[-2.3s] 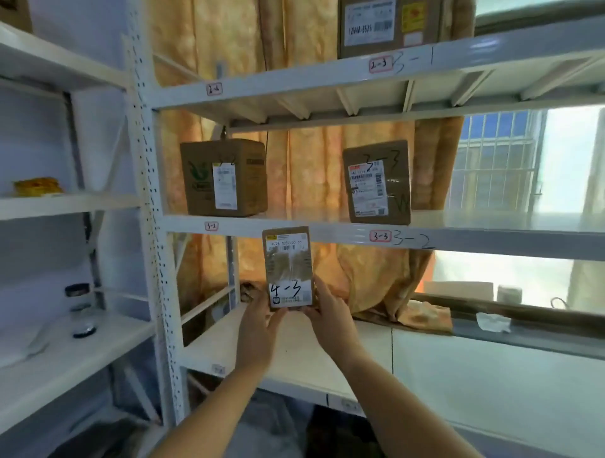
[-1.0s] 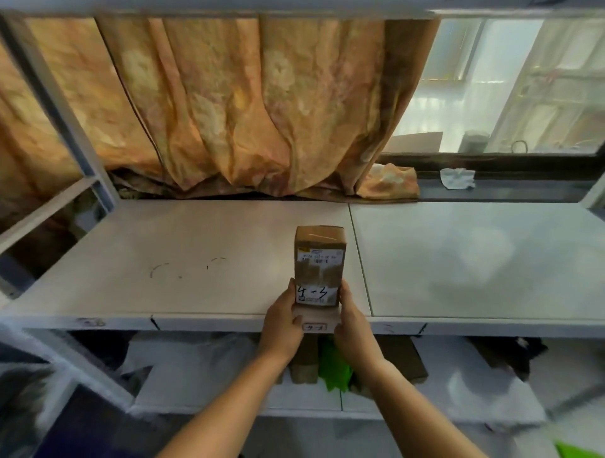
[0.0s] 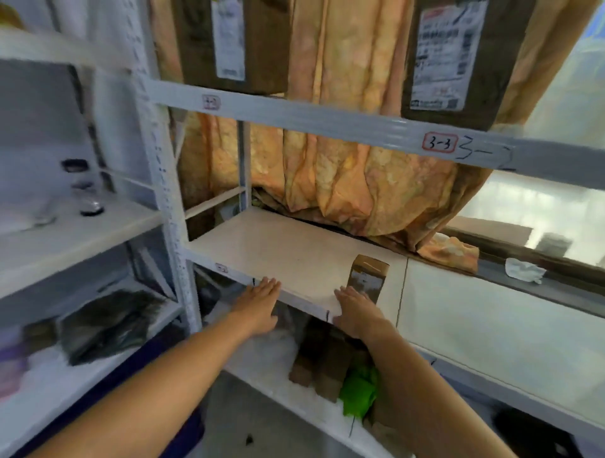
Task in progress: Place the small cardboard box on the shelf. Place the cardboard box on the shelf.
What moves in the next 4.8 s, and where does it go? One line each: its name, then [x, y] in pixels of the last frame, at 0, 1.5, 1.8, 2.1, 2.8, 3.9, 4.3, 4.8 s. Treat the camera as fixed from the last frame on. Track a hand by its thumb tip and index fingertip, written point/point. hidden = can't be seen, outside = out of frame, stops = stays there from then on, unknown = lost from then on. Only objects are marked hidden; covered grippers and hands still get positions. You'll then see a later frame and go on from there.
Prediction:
flat cardboard box labeled 4-4: hidden outside outside outside outside [67, 420] [57, 347] outside
left hand: [277, 310]/[277, 275] outside outside outside outside [27, 447]/[32, 446] [11, 386]/[19, 380] outside
right hand: [334, 315]/[335, 286] [42, 411]/[58, 390] [59, 457]/[67, 438] outside outside [90, 409]/[99, 413] [96, 337]/[94, 338] [33, 221]/[32, 205]

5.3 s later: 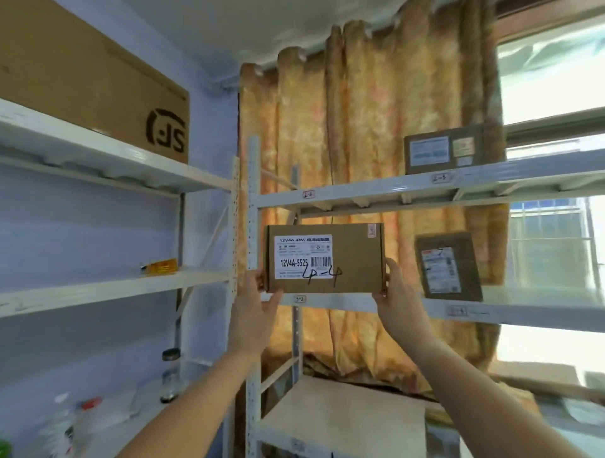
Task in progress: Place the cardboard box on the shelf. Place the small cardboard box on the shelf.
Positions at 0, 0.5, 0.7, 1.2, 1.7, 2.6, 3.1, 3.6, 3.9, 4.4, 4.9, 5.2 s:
flat cardboard box labeled 4-4: [325, 259] [471, 248] [531, 248] outside outside outside outside outside outside hidden hidden hidden
left hand: [282, 290]/[269, 271] [424, 283]/[405, 264] [473, 280]/[460, 260] outside/[604, 345] outside outside outside outside outside outside/[232, 456] outside outside
right hand: [380, 294]/[382, 257] [532, 280]/[545, 241] [597, 289]/outside outside outside outside outside outside outside [362, 436]/[341, 408] outside outside

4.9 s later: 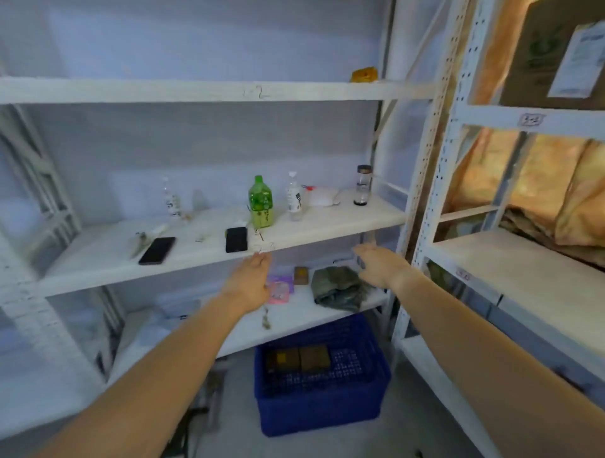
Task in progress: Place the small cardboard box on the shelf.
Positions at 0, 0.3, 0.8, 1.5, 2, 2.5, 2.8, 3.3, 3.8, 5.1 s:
small taped cardboard box labeled 4-2: hidden [323, 387] [323, 387] [324, 391] [328, 369] [341, 318] [352, 287] [369, 202] [350, 97] outside
left hand: [266, 282]/[268, 249] [264, 315]/[266, 290] [281, 331]/[283, 315] [319, 412]/[316, 388] [325, 380]/[327, 382] [328, 327]/[340, 336] [339, 294]/[345, 304] [357, 222]/[360, 222] [348, 137]/[352, 126] [588, 65]/outside
right hand: [361, 267]/[354, 244] [344, 295]/[341, 285] [344, 333]/[341, 327] [338, 395]/[341, 396] [335, 375]/[342, 381] [343, 319]/[340, 322] [351, 287]/[352, 291] [369, 221]/[370, 215] [365, 127]/[362, 111] outside

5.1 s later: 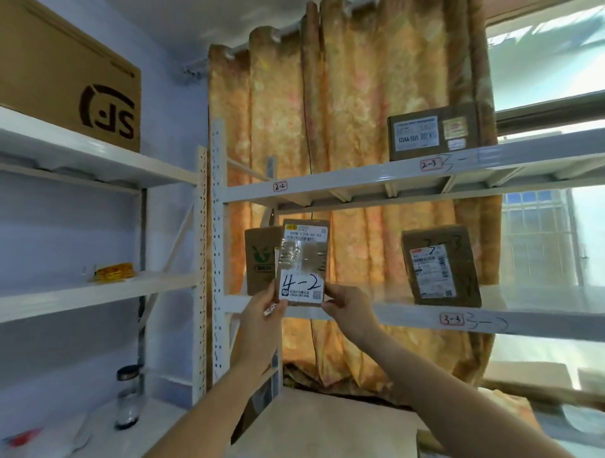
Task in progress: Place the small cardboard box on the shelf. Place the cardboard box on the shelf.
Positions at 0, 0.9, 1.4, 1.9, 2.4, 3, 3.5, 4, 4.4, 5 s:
small taped cardboard box labeled 4-2: [303, 263] [276, 393] [270, 420] [263, 423] [256, 426] stops
left hand: [287, 300]/[288, 276] [255, 430]/[260, 411] [252, 454]/[256, 437] [243, 457]/[248, 436] outside/[240, 443] outside outside outside outside outside
right hand: [324, 304]/[311, 287] [295, 438]/[283, 414] outside/[277, 441] outside/[268, 444] outside/[271, 445] outside outside/[187, 455] outside outside outside

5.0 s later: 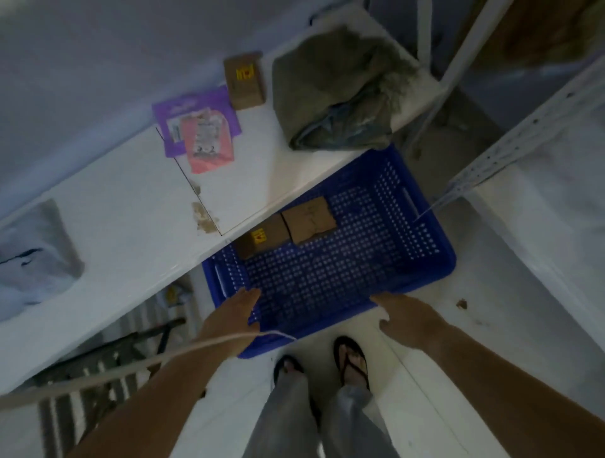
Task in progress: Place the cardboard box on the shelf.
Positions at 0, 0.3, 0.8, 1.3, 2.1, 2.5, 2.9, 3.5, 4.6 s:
plain cardboard box with handwritten 4-3: [309, 220] [309, 220] [314, 217] [329, 251] [396, 190] hidden hidden hidden hidden
left hand: [258, 320]/[259, 281] [286, 283]/[288, 261] [307, 223]/[299, 205] [320, 265]/[313, 248] [350, 261]/[329, 195] unknown
right hand: [376, 318]/[368, 287] [335, 267]/[332, 261] [318, 260]/[321, 260] [342, 265]/[348, 252] [442, 271]/[442, 200] unknown

